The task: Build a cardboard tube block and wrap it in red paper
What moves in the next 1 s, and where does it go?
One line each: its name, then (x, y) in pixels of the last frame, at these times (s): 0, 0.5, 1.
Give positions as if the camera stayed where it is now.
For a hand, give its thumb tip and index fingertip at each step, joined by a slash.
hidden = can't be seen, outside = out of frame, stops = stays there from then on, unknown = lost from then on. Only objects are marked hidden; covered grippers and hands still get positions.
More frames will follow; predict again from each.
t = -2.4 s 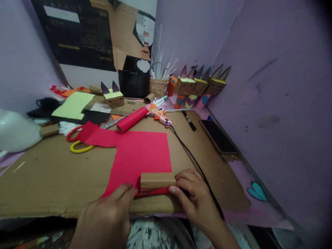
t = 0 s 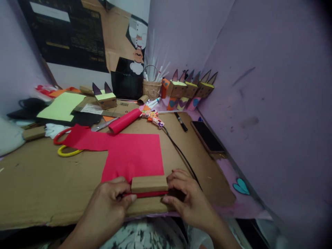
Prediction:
left hand: (133, 192)/(127, 207) (133, 193)/(131, 207) (131, 195)/(135, 205)
right hand: (164, 197)/(167, 198) (193, 142)/(189, 143) (157, 120)/(163, 122)

